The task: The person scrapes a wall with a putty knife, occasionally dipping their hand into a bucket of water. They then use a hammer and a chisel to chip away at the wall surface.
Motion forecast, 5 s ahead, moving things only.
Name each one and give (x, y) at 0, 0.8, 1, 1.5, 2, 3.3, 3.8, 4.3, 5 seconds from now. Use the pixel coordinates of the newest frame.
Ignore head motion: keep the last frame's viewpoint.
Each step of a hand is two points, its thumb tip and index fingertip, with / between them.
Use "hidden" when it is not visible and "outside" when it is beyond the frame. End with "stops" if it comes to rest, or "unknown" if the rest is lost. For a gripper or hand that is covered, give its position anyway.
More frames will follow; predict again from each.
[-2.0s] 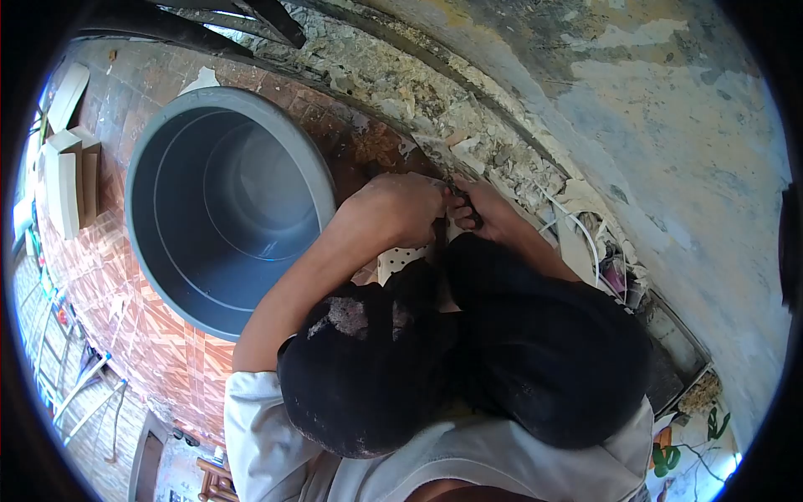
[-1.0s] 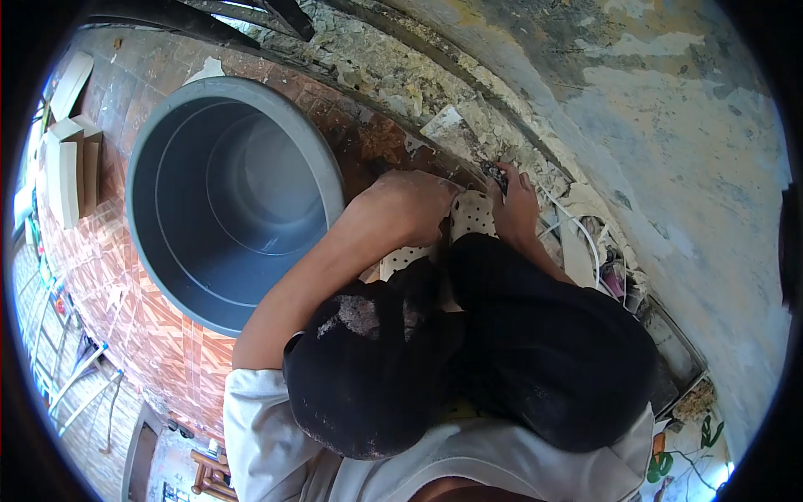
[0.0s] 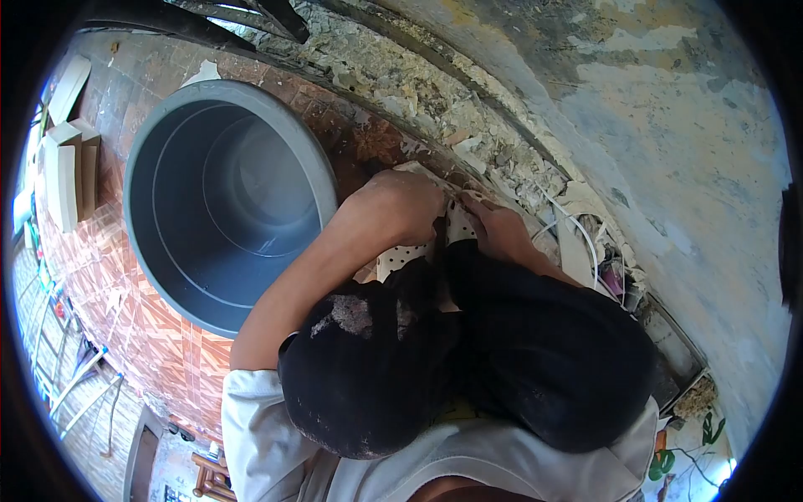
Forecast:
metal putty knife with dark handle: (439, 184) (510, 107) (454, 57) (511, 63) (490, 47) (473, 41) (466, 39) (470, 52) (479, 53)
left hand: (431, 234)/(411, 215) (428, 220)/(417, 209) (426, 212)/(426, 207) (424, 219)/(429, 212) (423, 223)/(429, 212) (417, 219)/(428, 212) (415, 221)/(423, 213) (420, 222)/(426, 213) (412, 217)/(426, 206)
right hand: (477, 216)/(466, 189) (496, 110)/(500, 102) (470, 93)/(483, 81) (512, 97)/(526, 102) (493, 83)/(503, 79) (471, 64)/(477, 66) (462, 59)/(468, 61) (464, 81)/(467, 84) (469, 85)/(481, 87)

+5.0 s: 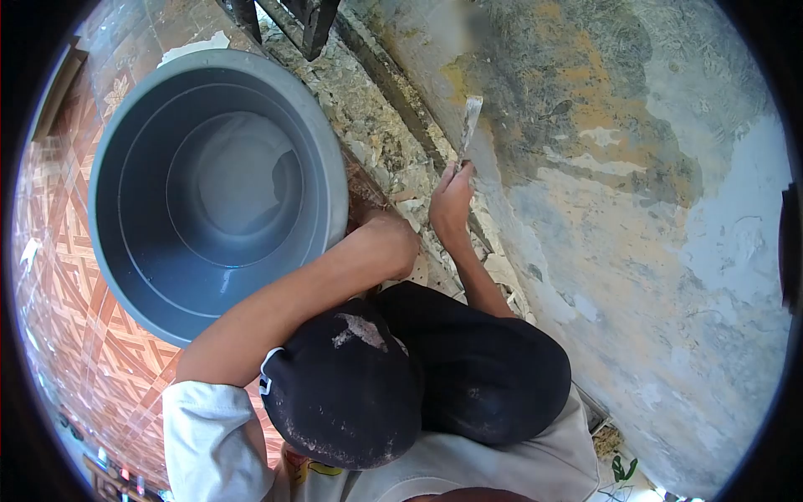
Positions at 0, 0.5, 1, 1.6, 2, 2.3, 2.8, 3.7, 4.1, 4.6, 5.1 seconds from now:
right hand: (451, 160)/(456, 163) (464, 164)/(466, 167) (452, 149)/(455, 154) (453, 155)/(459, 155) (453, 158)/(456, 158) (452, 151)/(454, 157) (445, 155)/(447, 157) (439, 159)/(441, 157) (448, 162)/(449, 162) (441, 148)/(445, 148) (440, 153)/(438, 157)

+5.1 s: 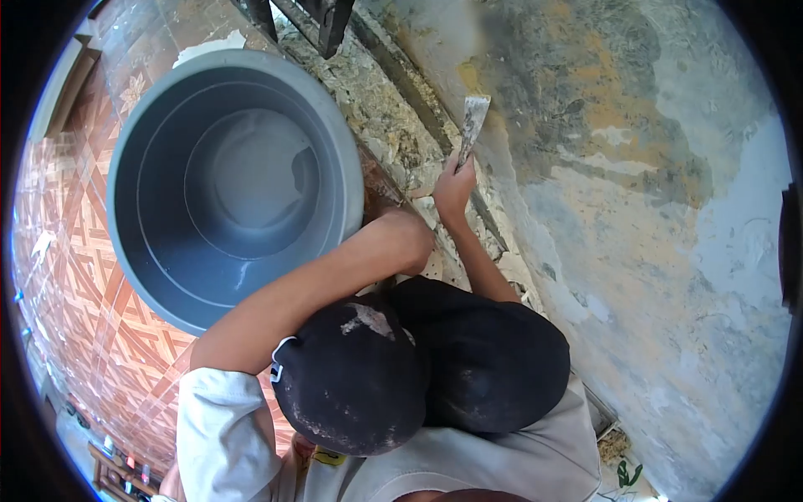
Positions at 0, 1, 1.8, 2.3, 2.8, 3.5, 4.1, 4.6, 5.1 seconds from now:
metal putty knife with dark handle: (469, 134) (469, 113) (478, 132) (463, 117) (468, 122) (494, 158) (496, 93) (483, 107) (478, 109)
right hand: (455, 151)/(453, 155) (465, 134)/(472, 133) (470, 158)/(476, 158) (462, 141)/(469, 141) (453, 153)/(463, 148) (511, 148)/(527, 134) (524, 63)/(510, 80) (529, 91)/(512, 114) (464, 94)/(463, 113)

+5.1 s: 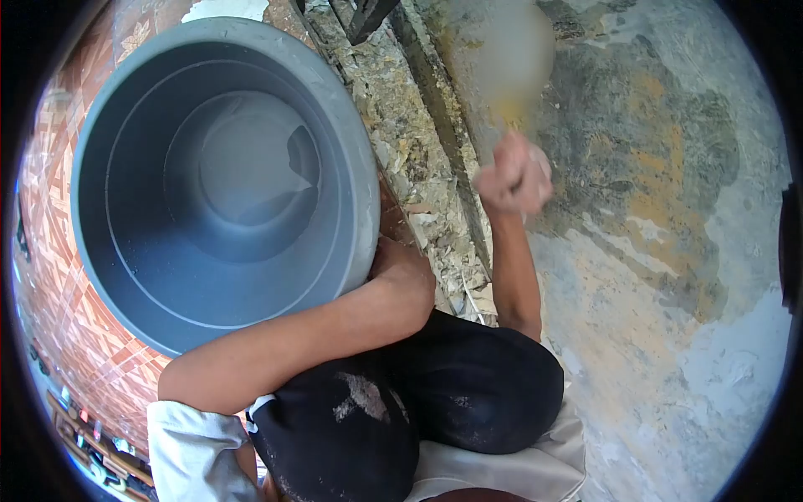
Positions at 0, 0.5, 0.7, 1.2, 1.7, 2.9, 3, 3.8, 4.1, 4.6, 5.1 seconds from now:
metal putty knife with dark handle: (522, 162) (515, 161) (492, 175) (494, 238) (507, 162) (528, 156) (494, 156) (505, 180) (487, 152) (502, 158) (502, 176)
left hand: (396, 298)/(390, 285) (390, 302)/(389, 291) (396, 293)/(397, 280) (395, 282)/(403, 265) (400, 287)/(402, 272) stops
right hand: (515, 143)/(505, 162) (502, 136)/(501, 146) (493, 170)/(503, 161) (519, 190)/(508, 183) (436, 194)/(468, 204) (496, 140)/(487, 166) (486, 120)/(479, 141) (500, 124)/(491, 148) (477, 117)/(478, 145) (499, 126)/(492, 153) (493, 125)/(485, 141)

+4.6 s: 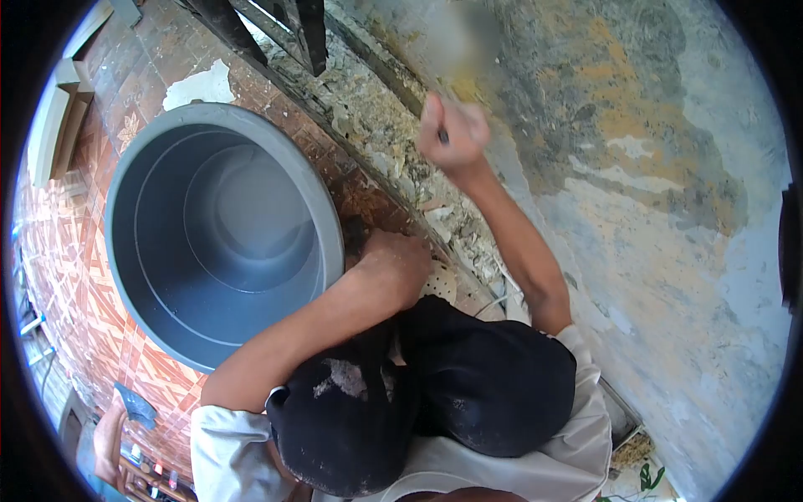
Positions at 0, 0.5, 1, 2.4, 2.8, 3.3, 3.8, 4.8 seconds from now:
metal putty knife with dark handle: (445, 129) (452, 146) (445, 125) (451, 129) (454, 118) (434, 108) (434, 106) (443, 109)
right hand: (430, 102)/(435, 129) (424, 103)/(425, 120) (433, 97)/(440, 130) (447, 90)/(444, 110) (470, 102)/(461, 119) (456, 87)/(446, 106) (470, 80)/(459, 107) (465, 91)/(461, 111)

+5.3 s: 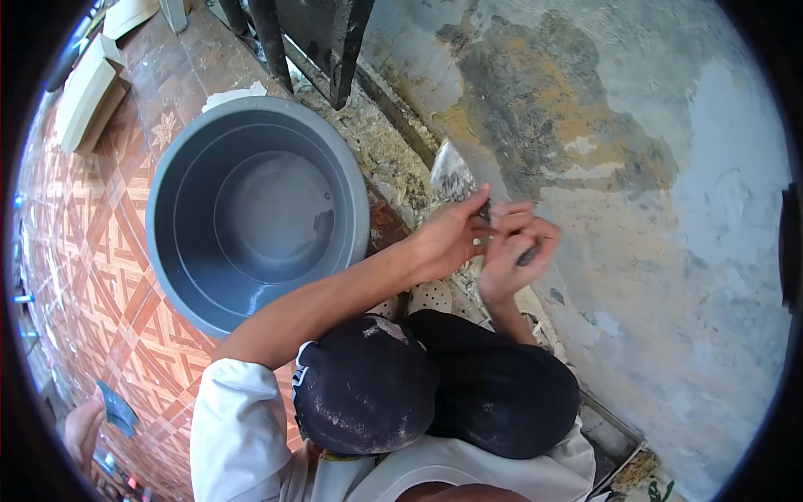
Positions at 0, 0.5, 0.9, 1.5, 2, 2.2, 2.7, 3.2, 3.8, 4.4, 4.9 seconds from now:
metal putty knife with dark handle: (474, 201) (477, 184) (454, 158) (439, 146) (448, 153) (443, 139) (446, 147) (445, 148) (439, 145) (439, 146) (461, 157)
left hand: (482, 182)/(505, 212) (489, 205)/(496, 225) (475, 217)/(473, 219) (469, 211)/(469, 217) (466, 209)/(467, 212) (469, 214)/(470, 217) (465, 214)/(465, 215) (468, 210)/(465, 211) (475, 215)/(472, 213) stops
right hand: (519, 231)/(522, 227) (474, 228)/(466, 238) (453, 182)/(462, 191) (436, 167)/(439, 177) (441, 168)/(443, 184) (440, 157)/(442, 174) (439, 162)/(441, 180) (444, 167)/(446, 182) (436, 163)/(440, 178) (432, 160)/(434, 174) (453, 185)/(453, 199)

